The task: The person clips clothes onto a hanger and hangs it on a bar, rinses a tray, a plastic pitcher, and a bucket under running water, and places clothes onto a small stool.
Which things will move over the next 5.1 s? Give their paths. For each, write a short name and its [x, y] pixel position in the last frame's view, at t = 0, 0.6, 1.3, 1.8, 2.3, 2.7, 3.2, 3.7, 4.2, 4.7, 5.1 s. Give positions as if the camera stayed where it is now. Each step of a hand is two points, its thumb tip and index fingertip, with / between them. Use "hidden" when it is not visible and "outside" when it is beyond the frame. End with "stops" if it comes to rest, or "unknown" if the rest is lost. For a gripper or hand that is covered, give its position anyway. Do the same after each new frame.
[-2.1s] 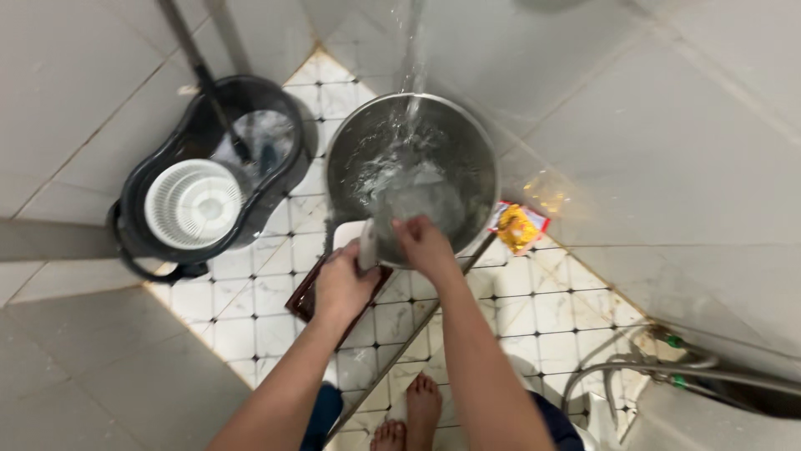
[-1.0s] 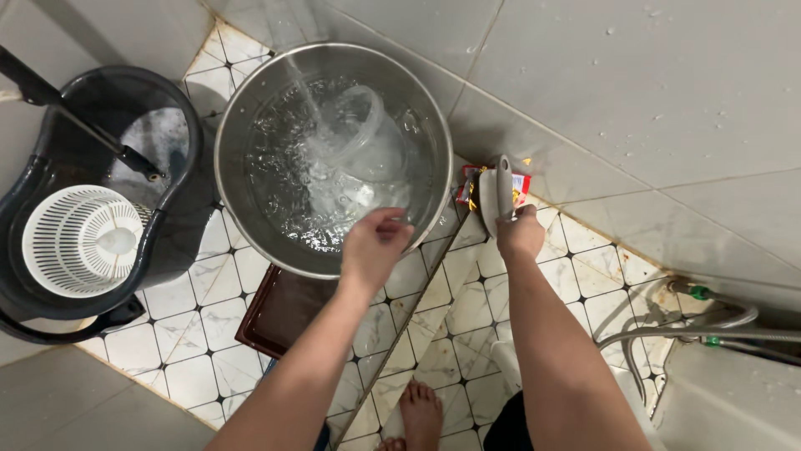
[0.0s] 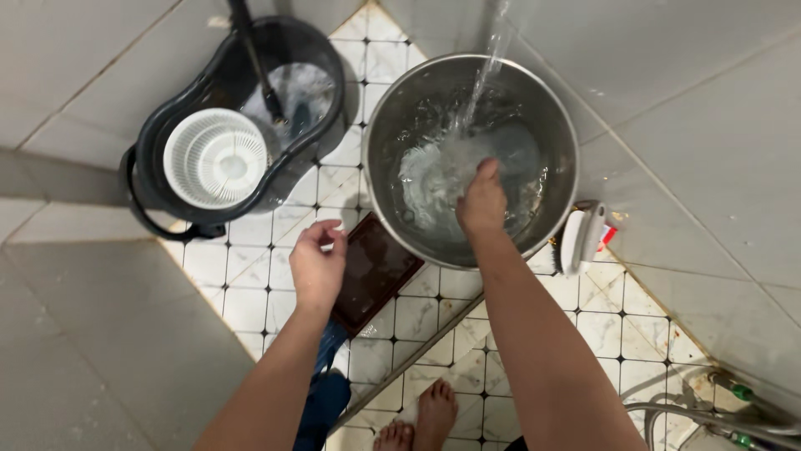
clear plastic pitcher: [491, 160] [426, 211] outside outside [433, 186] [432, 185] [430, 179] [430, 189] [422, 197] [223, 282] [219, 343]
pair of blue flip-flops: [328, 382] [328, 382] [328, 382] [328, 382] [328, 382] [328, 382] [308, 387] [295, 395] [266, 354] [200, 310] [194, 305]
left hand: [340, 232]/[336, 225] [292, 318]/[291, 305] [171, 281]/[154, 279] [175, 293]/[148, 287] [266, 319]/[257, 323] [309, 409]/[295, 365] [296, 394]/[303, 385] [308, 411]/[312, 399] [276, 376]/[273, 350] [208, 341]/[187, 305] [199, 320]/[195, 302]
right hand: [457, 195]/[482, 163] [475, 216]/[480, 213] outside [103, 241]/[120, 212] [420, 210]/[434, 190] [430, 211]/[442, 189] [439, 198]/[453, 189] [444, 204]/[460, 200] [459, 201]/[461, 207] [286, 270]/[297, 265] [270, 330]/[280, 325]

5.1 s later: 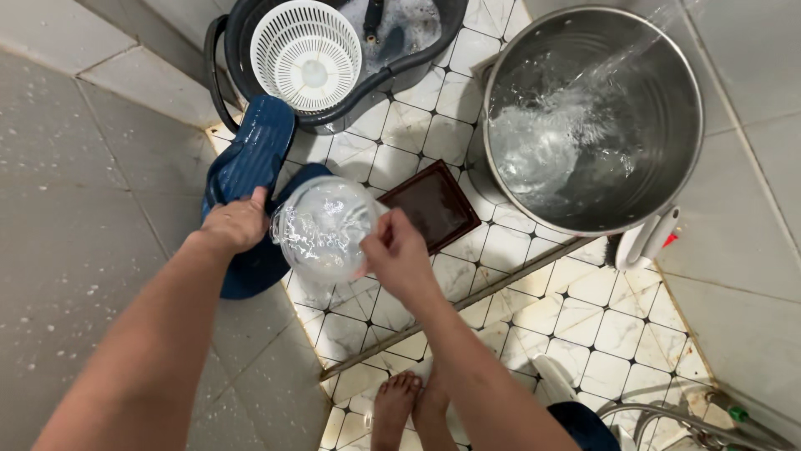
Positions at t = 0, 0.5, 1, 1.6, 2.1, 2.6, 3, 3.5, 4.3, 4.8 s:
clear plastic pitcher: [328, 229] [338, 244] [324, 253] [350, 288] [423, 333] [452, 307] [449, 278] [448, 251] [548, 168] [544, 180]
brown rectangular tray: [432, 209] [432, 209] [432, 209] [432, 209] [432, 209] [432, 209] [426, 213] [405, 182] [431, 159] [434, 179]
pair of blue flip-flops: [257, 200] [259, 251] [252, 215] [293, 210] stops
left hand: [264, 215]/[261, 197] [267, 247]/[274, 221] [274, 220]/[272, 209] [296, 261]/[304, 233] [361, 320]/[361, 312] [401, 291]/[403, 295] [393, 260]/[377, 257] [395, 216]/[382, 208] [386, 180]/[372, 178] [380, 195]/[371, 196]
right hand: [365, 238]/[375, 236] [366, 255]/[377, 252] [350, 261]/[361, 256] [370, 309]/[382, 301] [376, 379]/[395, 356] [402, 334]/[420, 313] [450, 293]/[466, 292] [448, 270]/[465, 274] [559, 203]/[577, 215] [518, 188]/[539, 171]

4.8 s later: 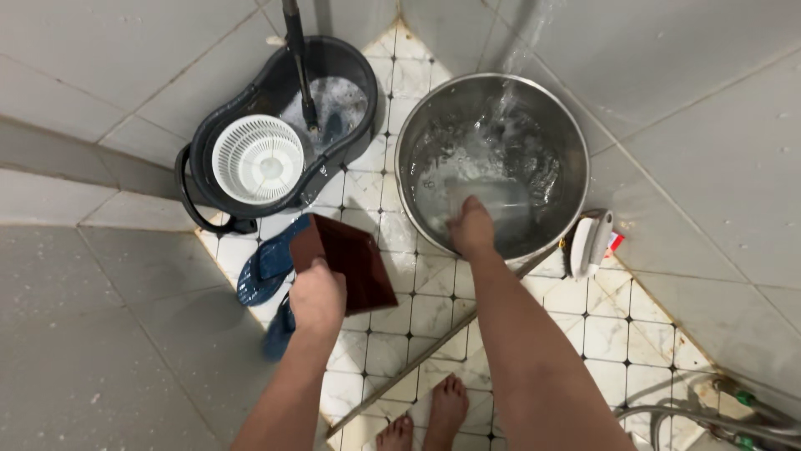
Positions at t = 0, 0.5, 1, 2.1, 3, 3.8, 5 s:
clear plastic pitcher: [482, 208] [430, 232] [430, 151] [462, 188] stops
brown rectangular tray: [345, 264] [345, 262] [316, 261] [273, 182] [237, 190] [251, 173] [251, 173]
left hand: [330, 271]/[323, 273] [333, 268]/[325, 264] [322, 268]/[320, 268] [231, 254]/[222, 244] [247, 223]/[246, 232] [315, 291]/[326, 287] [479, 366]/[472, 357]
right hand: [455, 225]/[466, 207] [425, 264]/[441, 247] [388, 220]/[389, 199] [323, 264]/[311, 275] [308, 316]/[306, 325] [313, 321]/[321, 290] [543, 421]/[546, 392]

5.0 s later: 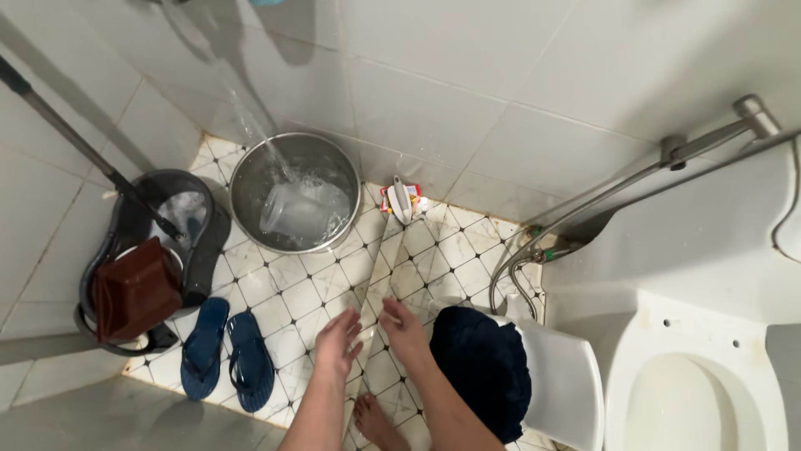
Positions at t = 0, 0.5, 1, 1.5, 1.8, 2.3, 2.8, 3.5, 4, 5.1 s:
clear plastic pitcher: [298, 210] [298, 210] [298, 210] [303, 228] [290, 233] [318, 202] [406, 206] [458, 162] [347, 198] [285, 206]
left hand: [348, 313]/[349, 313] [322, 274]/[322, 275] [296, 237]/[263, 215] [288, 234]/[288, 232] [296, 246]/[289, 243] [324, 238]/[327, 231] [402, 236]/[403, 236] [463, 214]/[468, 216] [317, 201]/[307, 207] [261, 226]/[254, 231]
right hand: [381, 313]/[385, 298] [351, 287]/[351, 271] [336, 243]/[335, 229] [342, 248]/[339, 242] [338, 246]/[335, 241] [348, 222]/[350, 213] [425, 229]/[419, 225] [463, 210]/[449, 196] [370, 211]/[379, 193] [338, 230]/[329, 235]

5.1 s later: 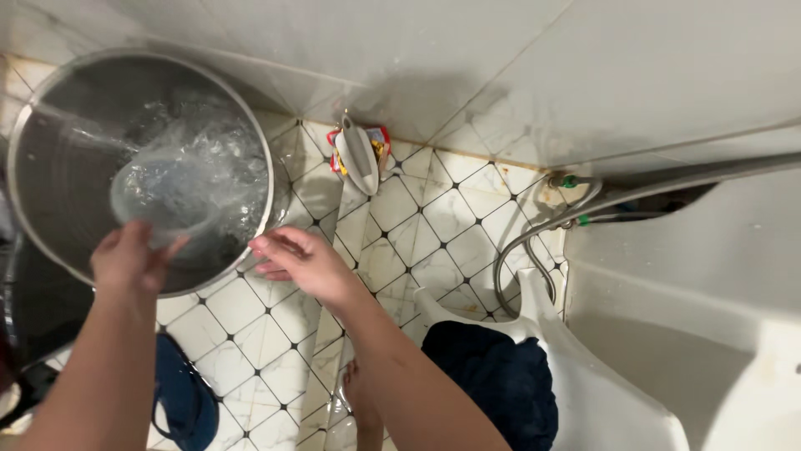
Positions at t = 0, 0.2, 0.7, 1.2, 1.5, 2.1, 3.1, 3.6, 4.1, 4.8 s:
clear plastic pitcher: [169, 194] [139, 209] [406, 216] [675, 80] [427, 126] [146, 199] [252, 209] stops
small white plastic stool with backrest and dark clothes: [532, 382] [532, 382] [532, 382] [532, 382] [532, 382] [532, 382] [505, 378] [497, 388] [462, 370] [469, 341]
left hand: [146, 223]/[140, 229] [105, 232]/[118, 243] [366, 204]/[334, 211] [441, 211]/[490, 172] [356, 150]/[317, 136] [93, 219]/[108, 232] [626, 383]/[637, 362] [574, 382]/[583, 371] [473, 350]/[485, 336] [449, 325]/[441, 317]
right hand: [264, 240]/[254, 244] [253, 226]/[253, 213] [374, 218]/[359, 212] [475, 150]/[481, 98] [397, 179]/[394, 153] [300, 247]/[289, 225] [647, 365]/[645, 353] [620, 391]/[608, 356] [535, 396]/[539, 355] [551, 332]/[531, 313]

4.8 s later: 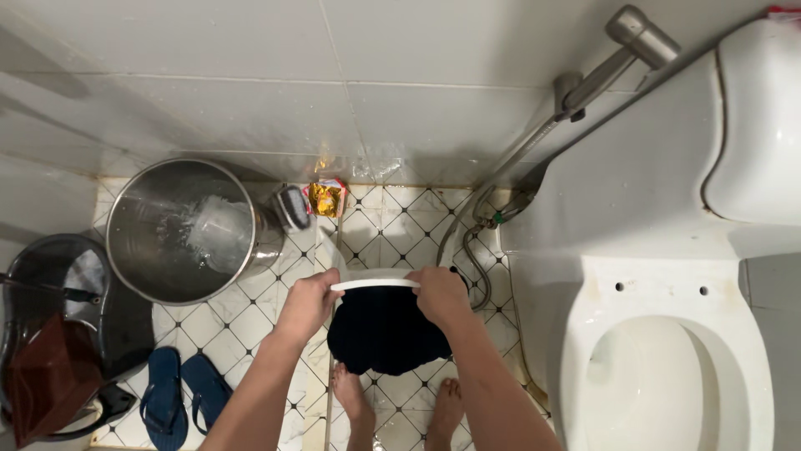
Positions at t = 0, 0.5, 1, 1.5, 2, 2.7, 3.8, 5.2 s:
white scrub brush with grey handle: [293, 208] [293, 208] [293, 208] [293, 208] [293, 208] [301, 213] [331, 206] [207, 234]
small white plastic stool with backrest and dark clothes: [388, 313] [407, 260] [401, 234] stops
left hand: [343, 292]/[335, 286] [374, 210]/[379, 198] [325, 252]/[315, 242] [270, 265]/[260, 252] [267, 255]/[261, 244] [260, 245]/[258, 244] [269, 249]/[258, 243] [84, 372]/[26, 324]
right hand: [421, 289]/[409, 279] [455, 221]/[444, 202] [364, 273]/[359, 255] [288, 268]/[284, 256] [310, 257]/[302, 239] [305, 240]/[307, 236] [343, 226]/[353, 219] [139, 392]/[55, 337]

